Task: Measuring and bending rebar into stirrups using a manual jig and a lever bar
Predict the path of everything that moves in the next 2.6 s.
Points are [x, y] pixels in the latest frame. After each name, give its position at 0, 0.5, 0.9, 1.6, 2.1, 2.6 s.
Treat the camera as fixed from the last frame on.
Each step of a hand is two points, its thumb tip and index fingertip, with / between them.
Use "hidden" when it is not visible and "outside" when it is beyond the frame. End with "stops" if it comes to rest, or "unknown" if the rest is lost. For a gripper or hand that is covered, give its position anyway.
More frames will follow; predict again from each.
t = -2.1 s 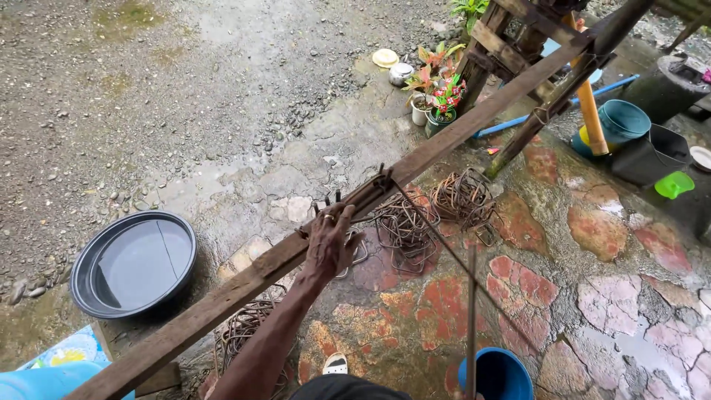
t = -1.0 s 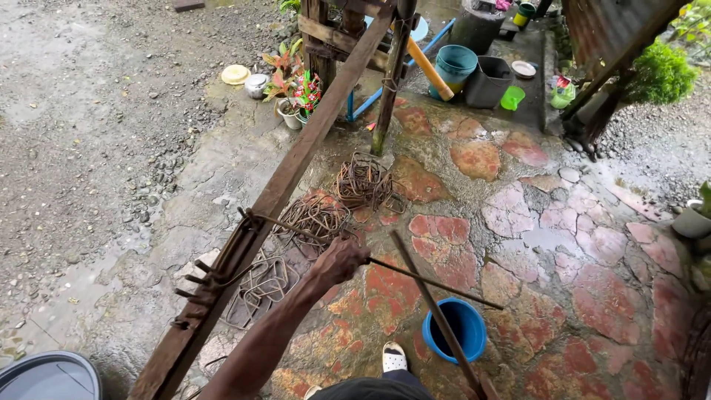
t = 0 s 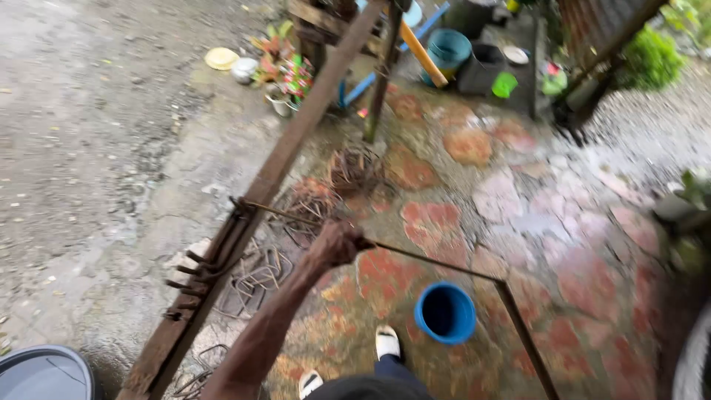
steel pipe lever bar: [533, 356] outside outside [575, 395] [579, 394] [598, 378]
right hand: [537, 393]/[552, 375] outside outside outside outside outside/[632, 395]

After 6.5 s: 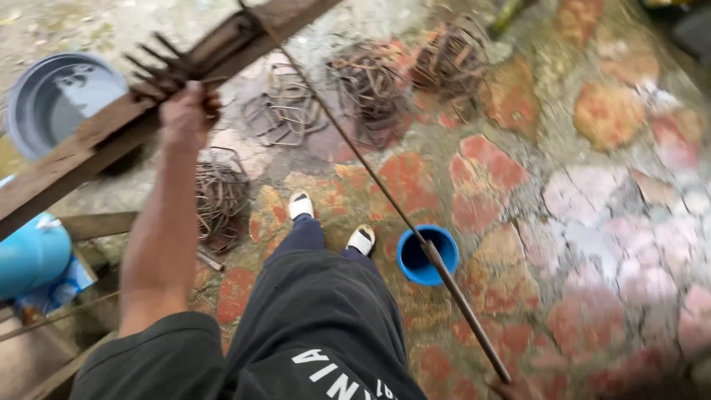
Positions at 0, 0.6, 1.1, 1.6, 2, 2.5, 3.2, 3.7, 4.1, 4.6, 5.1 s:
thin rusty rebar rod: [309, 89] [321, 89] [288, 43] [284, 32] [281, 35] [273, 28] [243, 11] [248, 11] [252, 12] [254, 15] [242, 13]
steel pipe lever bar: [472, 322] [472, 293] [404, 205] [402, 220] [401, 229] [398, 230] [352, 163] [345, 155] [351, 154] [344, 164] [347, 155]
left hand: [200, 75]/[207, 84] [198, 63]/[206, 74] [199, 68]/[207, 77] [200, 67]/[215, 75] [200, 66]/[212, 75] [208, 71]/[174, 12] [224, 85]/[200, 46] [219, 59]/[215, 48] [238, 83]/[220, 50] [226, 63]/[226, 46] [217, 80]/[200, 51]
right hand: [487, 377]/[490, 366] [473, 311]/[482, 328] [434, 252]/[436, 270] unknown

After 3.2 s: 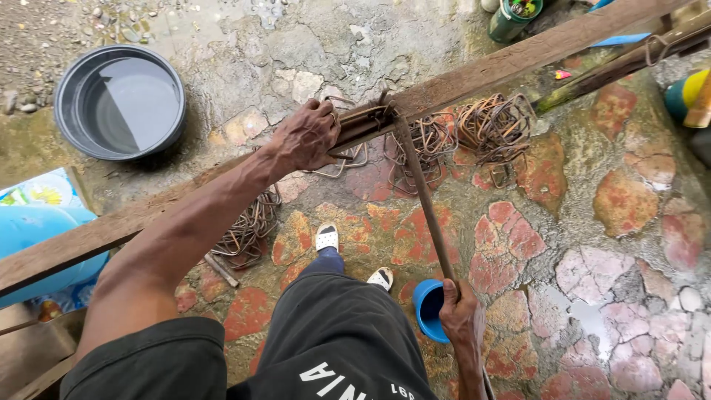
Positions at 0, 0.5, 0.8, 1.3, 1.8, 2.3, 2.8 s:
steel pipe lever bar: [442, 258] [447, 256] [445, 251] [444, 264] [438, 248] [446, 264] [432, 280]
left hand: [341, 166]/[328, 128] [337, 139]/[334, 127] [345, 160]/[334, 126] [338, 139]/[339, 122] [328, 155]/[319, 126] [324, 147]/[327, 120] [338, 164]/[341, 130]
right hand: [447, 284]/[450, 299] [442, 280]/[455, 285] [447, 273]/[451, 288] [442, 283]/[440, 290] [447, 286]/[441, 293] [443, 284]/[447, 288] [430, 290]/[432, 318]

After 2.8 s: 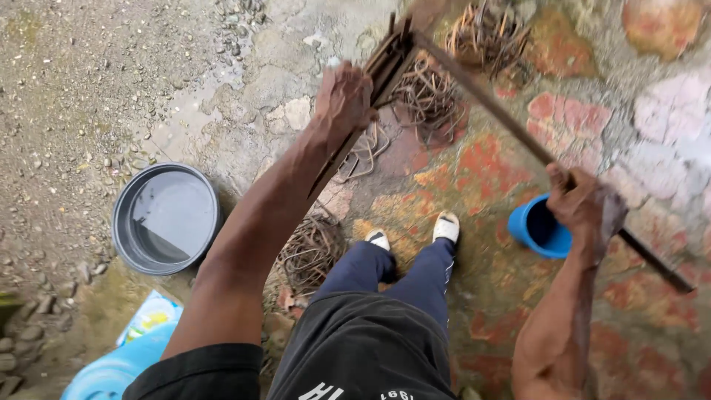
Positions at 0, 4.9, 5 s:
left hand: [381, 119]/[365, 87] [405, 208]/[404, 208] [382, 159]/[382, 158]

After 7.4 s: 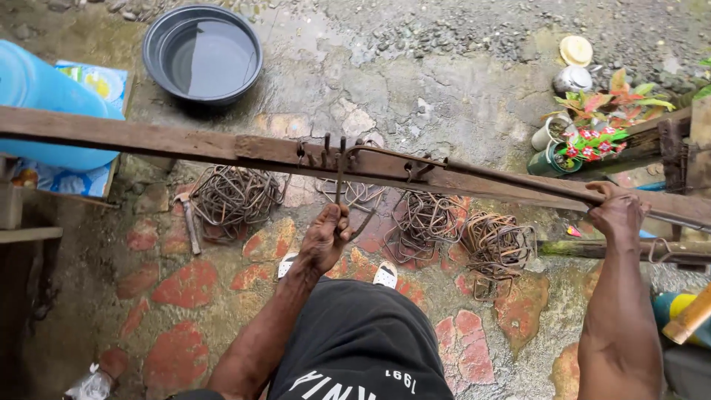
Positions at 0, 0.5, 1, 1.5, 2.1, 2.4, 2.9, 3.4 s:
steel pipe lever bar: [572, 194] [557, 191] [557, 189] [557, 189] [557, 189] [558, 183] [565, 184] [570, 189]
left hand: [336, 209]/[346, 213] [340, 208]/[354, 211] [346, 210]/[362, 216] [341, 208]/[354, 215] [344, 206]/[351, 197] stops
right hand: [596, 210]/[587, 187] [555, 202]/[573, 179] [544, 215]/[565, 205] [396, 366]/[402, 359] [617, 222]/[650, 212] [628, 199]/[620, 177] [636, 206]/[648, 198] [633, 212]/[633, 208]

